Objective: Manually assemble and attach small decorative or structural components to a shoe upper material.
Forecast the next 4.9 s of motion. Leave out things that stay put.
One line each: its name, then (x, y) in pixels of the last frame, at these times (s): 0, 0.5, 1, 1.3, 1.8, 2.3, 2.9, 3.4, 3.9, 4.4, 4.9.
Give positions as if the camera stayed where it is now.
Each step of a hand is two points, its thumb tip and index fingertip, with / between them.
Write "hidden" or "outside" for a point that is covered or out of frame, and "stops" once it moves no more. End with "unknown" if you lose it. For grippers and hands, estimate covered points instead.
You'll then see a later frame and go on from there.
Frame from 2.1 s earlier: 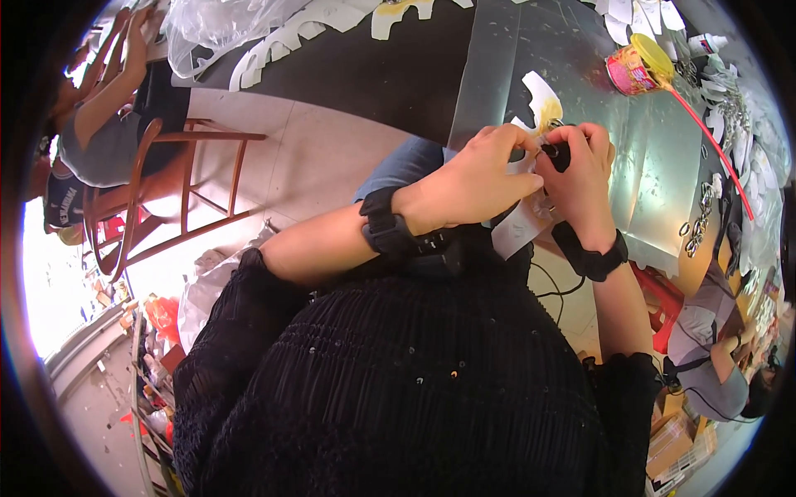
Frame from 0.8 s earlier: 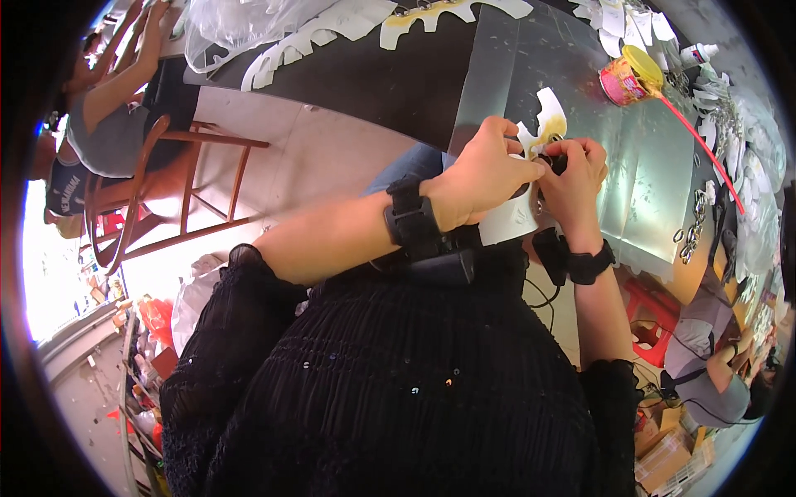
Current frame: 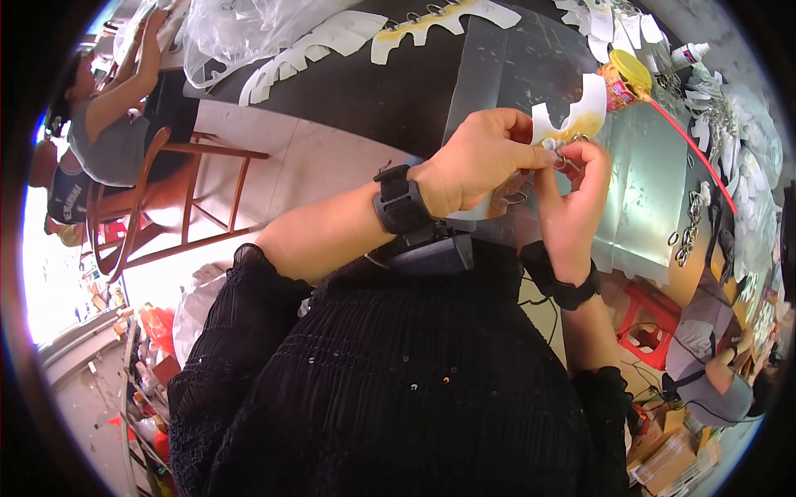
white shoe upper piece with metal rings: (542, 139) (520, 132) (527, 152) stops
left hand: (549, 158)/(540, 151) (517, 149)/(516, 131) (531, 155)/(534, 126) (529, 149)/(536, 135) (525, 150)/(530, 145) (525, 154)/(531, 149) (523, 150)/(529, 150) (521, 148)/(535, 148) (522, 151)/(535, 152) (521, 151)/(528, 151) (513, 155)/(522, 152)
right hand: (537, 160)/(564, 150) (548, 168)/(589, 121) (542, 173)/(553, 139) (540, 163)/(557, 139) (564, 161)/(568, 147) (545, 156)/(545, 152) (545, 153)/(551, 140) stops

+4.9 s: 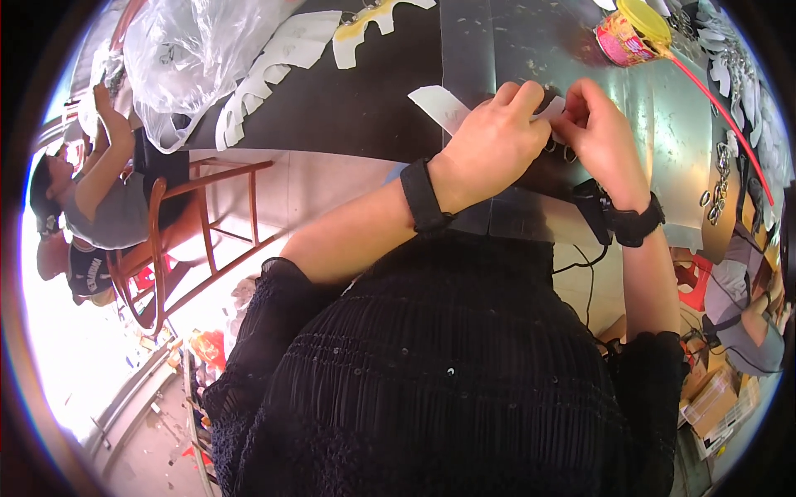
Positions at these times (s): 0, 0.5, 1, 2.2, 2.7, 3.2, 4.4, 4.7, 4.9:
white shoe upper piece with metal rings: (537, 124) (539, 123) (539, 124) (540, 122) (540, 122) (540, 122) (521, 116) (542, 116) (554, 100)
left hand: (525, 136)/(535, 132) (537, 137)/(536, 134) (540, 131)/(539, 124) (544, 131)/(549, 123) (543, 130)/(548, 121) (542, 128)/(544, 119) (521, 196)/(520, 169) (526, 190)/(526, 159) (541, 158)/(518, 118)
right hand: (557, 119)/(571, 110) (560, 121)/(570, 108) (561, 124)/(567, 117) (572, 130)/(574, 114) (643, 92)/(638, 80) (572, 133)/(562, 124) (560, 125)/(558, 106) (565, 130)/(567, 119) (575, 123)/(581, 114)

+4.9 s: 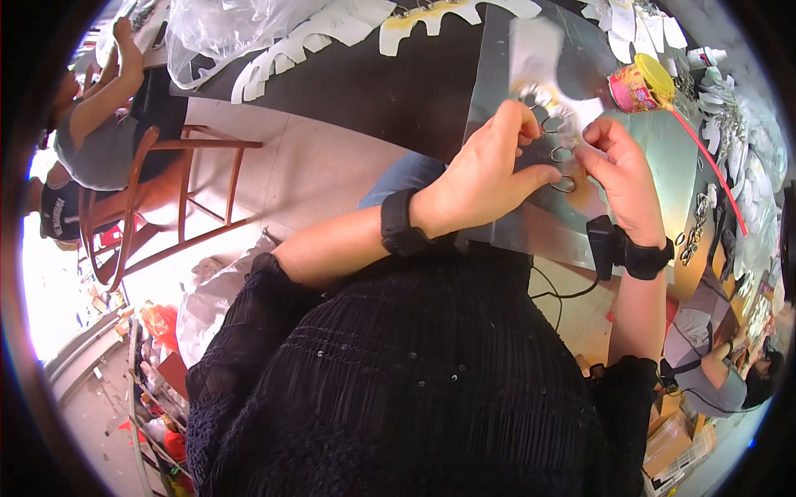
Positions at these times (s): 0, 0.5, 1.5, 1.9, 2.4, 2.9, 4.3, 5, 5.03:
white shoe upper piece with metal rings: (567, 127) (560, 110) (557, 120) (557, 127) (559, 135) (553, 131) (568, 128) (562, 136) (562, 137)
left hand: (547, 173)/(534, 134) (552, 125)/(515, 87) (549, 134)/(521, 91) (549, 136)/(522, 95) (552, 147)/(530, 95) (548, 139)/(523, 90) (552, 140)/(522, 86) (544, 149)/(522, 97) (542, 150)/(521, 98)
right hand: (580, 150)/(586, 144) (567, 142)/(573, 122) (562, 141)/(567, 144) (569, 139)/(585, 143) (569, 144)/(579, 138) (565, 142)/(560, 124) (573, 140)/(573, 114) (561, 151)/(559, 121) (561, 152)/(559, 120)

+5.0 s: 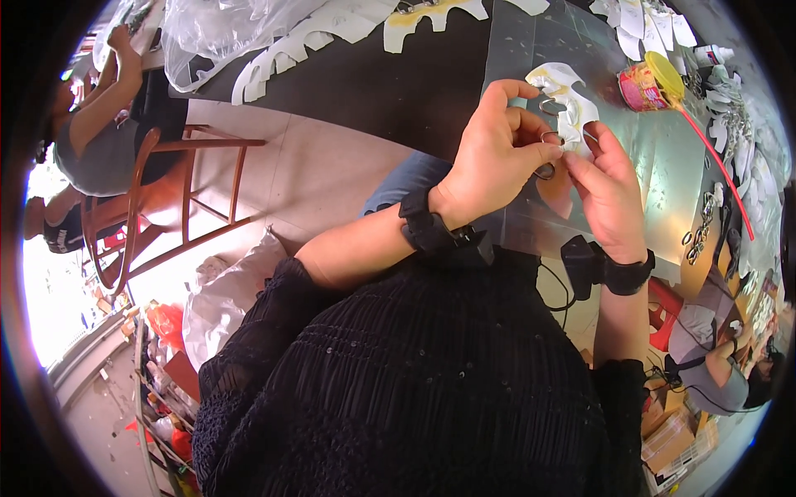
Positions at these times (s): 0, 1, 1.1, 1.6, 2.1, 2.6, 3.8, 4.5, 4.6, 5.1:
white shoe upper piece with metal rings: (571, 137) (570, 150) (569, 146) (563, 135) (569, 139) (572, 137) (557, 127) (550, 125) (553, 122) (557, 120)
left hand: (551, 150)/(530, 96) (553, 161)/(543, 106) (553, 159)/(542, 105) (548, 149)/(529, 99) (553, 166)/(545, 106) (557, 156)/(544, 98) (540, 137)/(518, 96) (532, 116)/(513, 90) (531, 113)/(515, 87) (541, 140)/(517, 85)
right hand: (571, 152)/(568, 119) (574, 164)/(558, 127) (587, 168)/(567, 130) (618, 155)/(615, 142) (578, 146)/(583, 112) (579, 152)/(592, 106) (579, 141)/(567, 103) (576, 150)/(568, 112) (565, 157)/(562, 117) (576, 150)/(566, 116)

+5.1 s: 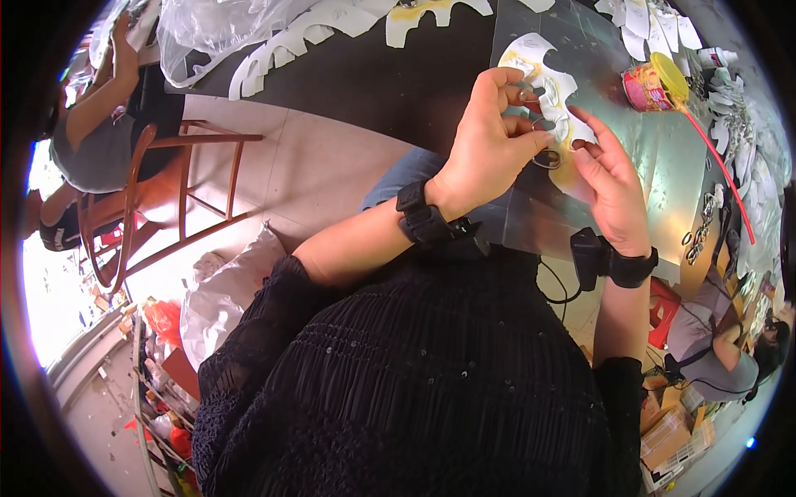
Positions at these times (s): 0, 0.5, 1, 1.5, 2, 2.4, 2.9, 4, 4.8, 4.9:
white shoe upper piece with metal rings: (561, 118) (562, 113) (558, 123) (543, 165) (559, 170) (549, 163) stops
left hand: (545, 138)/(522, 82) (545, 127)/(526, 86) (531, 113)/(527, 85) (537, 131)/(570, 115) (543, 148)/(559, 127) (529, 185)/(544, 155) stops
right hand: (580, 149)/(570, 114) (589, 158)/(585, 125) (580, 180)/(581, 146) (580, 166)/(576, 106) (588, 169)/(588, 142) (564, 136)/(562, 125) (561, 135)/(559, 127) (561, 135)/(551, 111) (560, 126)/(565, 107) (562, 124)/(566, 103)

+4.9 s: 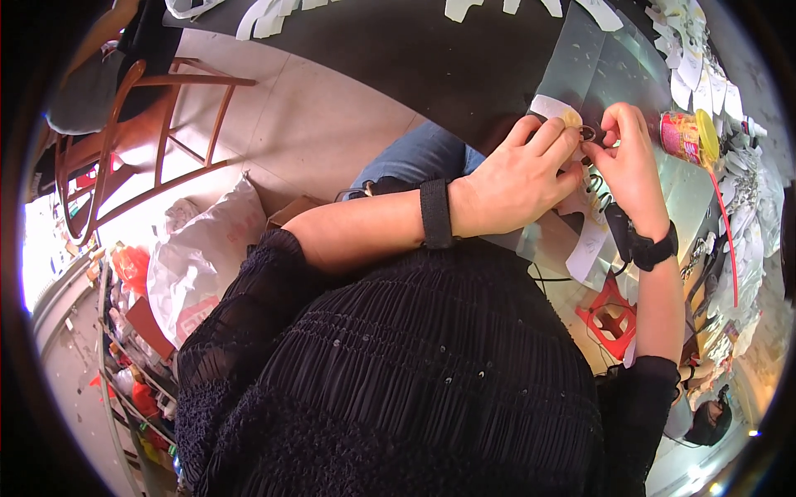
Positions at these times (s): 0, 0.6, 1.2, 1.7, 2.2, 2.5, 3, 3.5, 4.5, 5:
left hand: (551, 197)/(571, 171) (549, 199)/(566, 178) (546, 201)/(569, 174) (542, 202)/(567, 175) (544, 200)/(566, 170) (539, 199)/(567, 170) (542, 198)/(563, 170) (527, 207)/(555, 186) (529, 213)/(559, 181) (532, 212)/(560, 179)
right hand: (593, 143)/(605, 126) (586, 141)/(598, 116) (586, 138)/(595, 114) (604, 180)/(602, 135) (599, 182)/(597, 138) (603, 182)/(598, 138) (596, 192)/(595, 143) (591, 194)/(594, 143) (589, 189)/(589, 139) (591, 188)/(588, 136)

